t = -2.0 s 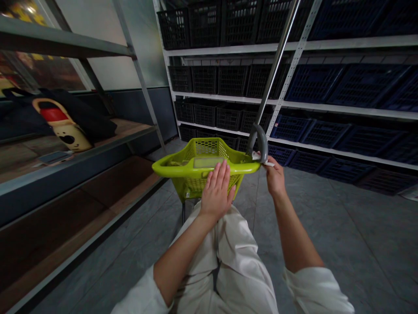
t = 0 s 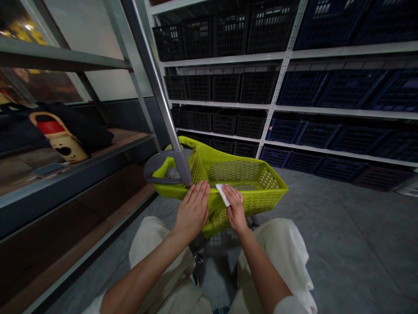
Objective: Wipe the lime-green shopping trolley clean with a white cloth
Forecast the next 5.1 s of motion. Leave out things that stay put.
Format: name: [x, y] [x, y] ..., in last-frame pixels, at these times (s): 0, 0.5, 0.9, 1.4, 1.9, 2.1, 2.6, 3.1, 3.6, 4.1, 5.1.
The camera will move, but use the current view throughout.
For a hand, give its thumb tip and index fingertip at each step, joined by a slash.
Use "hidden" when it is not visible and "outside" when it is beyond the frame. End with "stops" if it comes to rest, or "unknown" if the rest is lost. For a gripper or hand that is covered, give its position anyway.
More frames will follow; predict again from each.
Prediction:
lime-green shopping trolley: [219, 181] [217, 181] [216, 180] [213, 179] [211, 179] [211, 179] [211, 179] stops
white cloth: [223, 194] [220, 192] [209, 188] [230, 188] [220, 188] [223, 188] [226, 188] [208, 187] [201, 186] [213, 186] [217, 186]
left hand: [208, 204]/[210, 185] [207, 206]/[207, 185] [204, 202]/[204, 182] [199, 201]/[199, 178] stops
right hand: [229, 202]/[220, 187] [229, 202]/[220, 187] [218, 196]/[210, 183] [233, 197]/[227, 183] [226, 198]/[219, 183] [226, 197]/[220, 182] [230, 197]/[224, 183] [215, 196]/[208, 181] [208, 198]/[201, 181] [219, 196]/[212, 181] [223, 197]/[217, 182]

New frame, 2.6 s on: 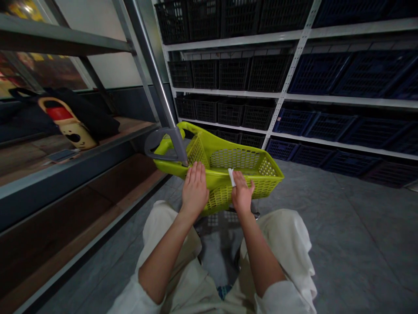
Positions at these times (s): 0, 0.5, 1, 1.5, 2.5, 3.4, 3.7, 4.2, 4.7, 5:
white cloth: [232, 177] [215, 175] [208, 175] [220, 175] [223, 175] [214, 173] [226, 175] [210, 174] [209, 172] [223, 175]
right hand: [236, 186]/[230, 172] [221, 185]/[214, 170] [214, 186]/[207, 170] [225, 184]/[219, 169] [229, 186]/[224, 171] [221, 184]/[215, 169] [231, 187]/[226, 170] [217, 185]/[211, 169] [217, 183]/[211, 168] [229, 186]/[224, 170]

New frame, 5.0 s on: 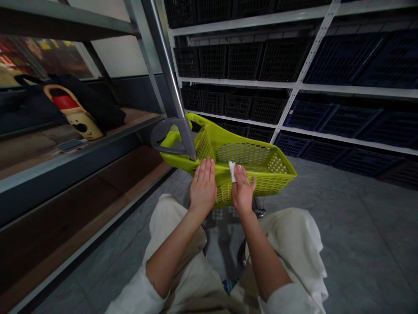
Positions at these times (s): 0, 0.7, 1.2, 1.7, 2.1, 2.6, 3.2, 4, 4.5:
white cloth: [233, 171] [242, 173] [223, 170] [216, 172] [242, 173] [238, 174] [222, 171] [233, 173] [215, 171]
right hand: [239, 184]/[234, 166] [245, 184]/[241, 167] [232, 181]/[224, 164] [221, 176]/[213, 160] [246, 182]/[239, 166] [244, 183]/[238, 166] [231, 183]/[223, 164] [241, 184]/[234, 166] [223, 177]/[214, 162]

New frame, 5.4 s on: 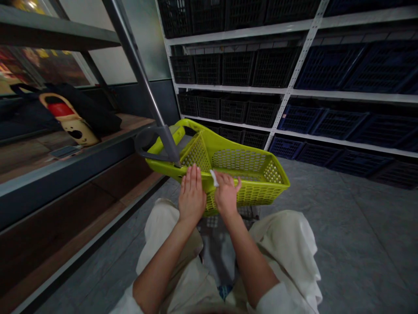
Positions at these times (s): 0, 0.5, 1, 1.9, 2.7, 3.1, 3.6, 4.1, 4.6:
white cloth: [214, 178] [232, 183] [208, 178] [218, 180] [222, 181] [198, 177] [218, 180] [223, 181] [199, 178]
right hand: [221, 185]/[214, 171] [238, 192]/[231, 176] [214, 186]/[207, 170] [225, 190]/[218, 173] [228, 192]/[221, 175] [205, 183]/[197, 169] [223, 191]/[217, 173] [230, 193]/[224, 175] [205, 185]/[198, 170]

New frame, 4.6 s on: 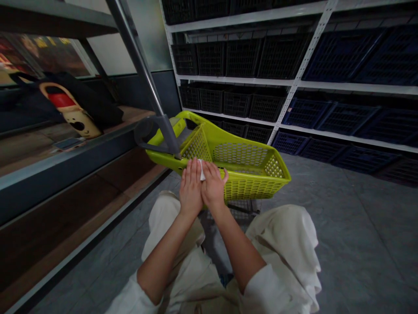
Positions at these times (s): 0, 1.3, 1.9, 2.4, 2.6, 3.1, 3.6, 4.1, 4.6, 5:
white cloth: [202, 171] [216, 171] [231, 174] [227, 175] [233, 174] [222, 173] [204, 169] [216, 170] [234, 175] [204, 170]
right hand: [209, 178]/[202, 163] [222, 182]/[217, 164] [233, 185]/[230, 167] [235, 186]/[229, 168] [236, 185]/[232, 167] [231, 185]/[223, 166] [213, 179]/[204, 162] [223, 182]/[216, 164] [239, 187]/[234, 168] [211, 179]/[203, 163]

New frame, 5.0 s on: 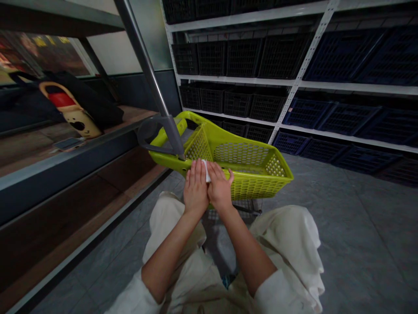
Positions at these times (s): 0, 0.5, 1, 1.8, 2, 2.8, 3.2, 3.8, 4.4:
white cloth: [206, 170] [228, 172] [234, 174] [236, 175] [220, 171] [208, 172] [238, 176] [228, 174] [216, 172]
right hand: [213, 180]/[205, 163] [232, 182]/[226, 166] [240, 185]/[233, 168] [240, 188]/[236, 168] [227, 183]/[221, 164] [218, 182]/[211, 164] [244, 188]/[238, 169] [235, 186]/[229, 167] [225, 183]/[218, 165]

